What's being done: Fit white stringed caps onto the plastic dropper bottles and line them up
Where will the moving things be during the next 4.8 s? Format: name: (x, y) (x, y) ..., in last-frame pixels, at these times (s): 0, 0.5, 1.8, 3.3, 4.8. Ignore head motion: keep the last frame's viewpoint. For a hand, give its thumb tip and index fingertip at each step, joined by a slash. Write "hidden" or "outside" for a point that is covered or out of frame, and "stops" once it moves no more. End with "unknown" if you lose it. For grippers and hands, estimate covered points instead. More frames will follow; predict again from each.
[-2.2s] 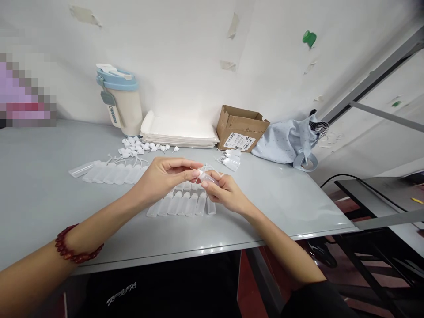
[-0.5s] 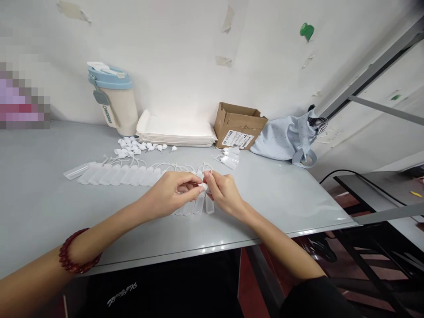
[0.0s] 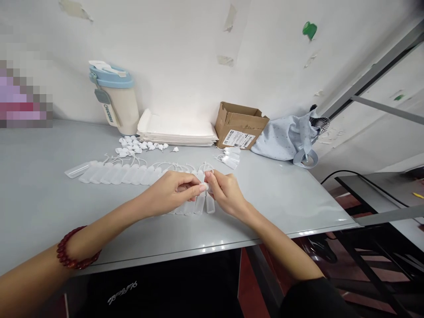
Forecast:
small white cap: (205, 186) (205, 193) (205, 189) (226, 151) (227, 150)
left hand: (207, 188)/(201, 199) (206, 196)/(197, 207) (201, 194)/(198, 198) (174, 158)/(176, 155) (179, 155)/(174, 152)
right hand: (205, 173)/(210, 189) (204, 175)/(214, 194) (203, 178)/(212, 194) (235, 151)/(235, 157) (215, 195)/(211, 169)

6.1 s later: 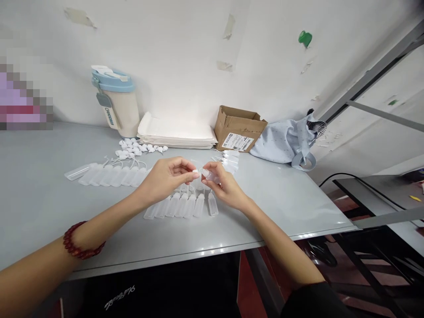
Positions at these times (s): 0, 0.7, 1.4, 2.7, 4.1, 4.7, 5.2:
left hand: (201, 175)/(196, 173) (203, 180)/(200, 177) (203, 179)/(201, 177) (203, 181)/(204, 181) (200, 175)/(201, 172) (202, 170)/(200, 176) (202, 175)/(197, 187)
right hand: (205, 180)/(204, 170) (203, 183)/(199, 174) (201, 185)/(204, 175) (201, 186)/(207, 177) (209, 172)/(205, 173) (206, 178)/(203, 170) (208, 175)/(204, 174)

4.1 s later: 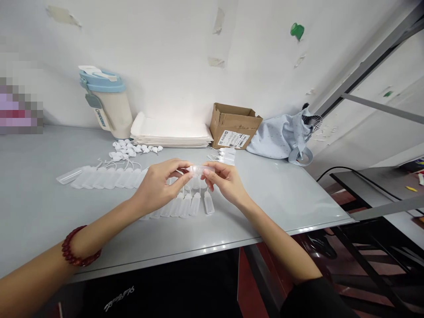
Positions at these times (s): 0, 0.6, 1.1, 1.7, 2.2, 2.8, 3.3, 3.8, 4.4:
translucent dropper bottle with string: (205, 171) (204, 173) (205, 173) (229, 153) stops
translucent dropper bottle with string: (209, 204) (209, 204) (209, 204) (209, 204) (209, 204) (209, 204) (209, 202) (209, 203) (201, 182)
small white cap: (193, 169) (193, 171) (195, 173) (222, 153) stops
small white cap: hidden hidden (160, 148) (160, 148) (160, 148) (165, 147) (169, 146) (164, 154) (188, 179)
left hand: (194, 174)/(195, 171) (195, 168)/(195, 175) (196, 174)/(191, 186) (180, 154)/(180, 162) (152, 140)/(154, 145) (164, 151)/(159, 154) (171, 147)/(166, 150) (169, 156)/(164, 159) (193, 183)/(192, 182)
right hand: (203, 171)/(199, 171) (201, 177)/(197, 169) (202, 173)/(198, 173) (232, 154)/(231, 151) (230, 157)/(230, 159) (209, 184)/(214, 187) (207, 218)/(206, 190) (206, 223)/(204, 198) (202, 194)/(197, 176)

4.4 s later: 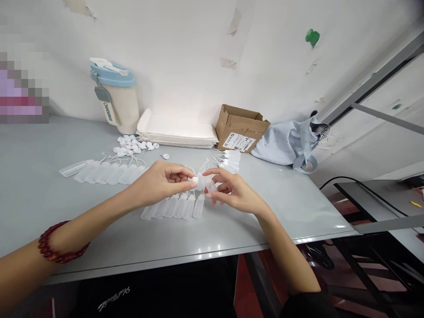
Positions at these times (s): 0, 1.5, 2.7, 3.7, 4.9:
left hand: (199, 185)/(197, 183) (201, 186)/(198, 192) (201, 186)/(199, 188) (198, 189)/(200, 190) (200, 188)/(191, 201)
right hand: (207, 197)/(203, 178) (199, 194)/(199, 183) (201, 190)/(203, 182) (197, 192)/(202, 184) (204, 189)/(201, 184)

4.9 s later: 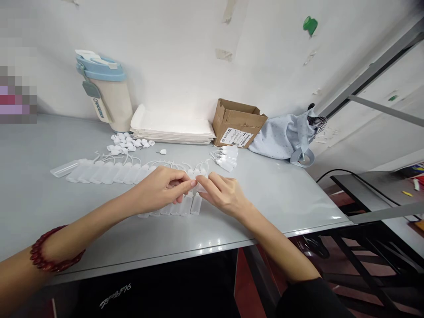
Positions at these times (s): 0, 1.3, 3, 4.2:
translucent dropper bottle with string: (203, 185) (213, 168) (231, 150) (231, 150)
translucent dropper bottle with string: (196, 204) (196, 204) (196, 204) (198, 190)
small white cap: (195, 182) (207, 163) (224, 150) (224, 150)
small white cap: (162, 151) (162, 151) hidden (176, 163)
left hand: (198, 184)/(188, 198) (190, 169)/(188, 170) (156, 153)/(161, 152) (181, 165)/(180, 159)
right hand: (201, 185)/(198, 180) (206, 172)/(210, 169) (207, 175)/(207, 182) (196, 206)/(199, 178)

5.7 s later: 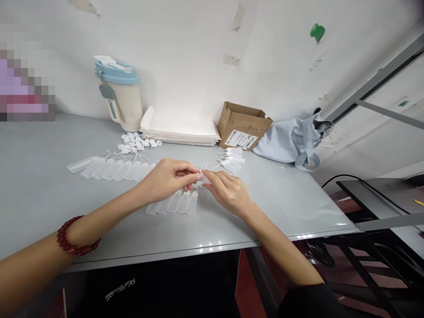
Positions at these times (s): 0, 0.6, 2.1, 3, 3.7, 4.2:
left hand: (203, 177)/(203, 180) (201, 179)/(206, 178) (203, 166)/(195, 175) (205, 179)/(200, 177) (206, 178)/(200, 183) (204, 172)/(188, 189)

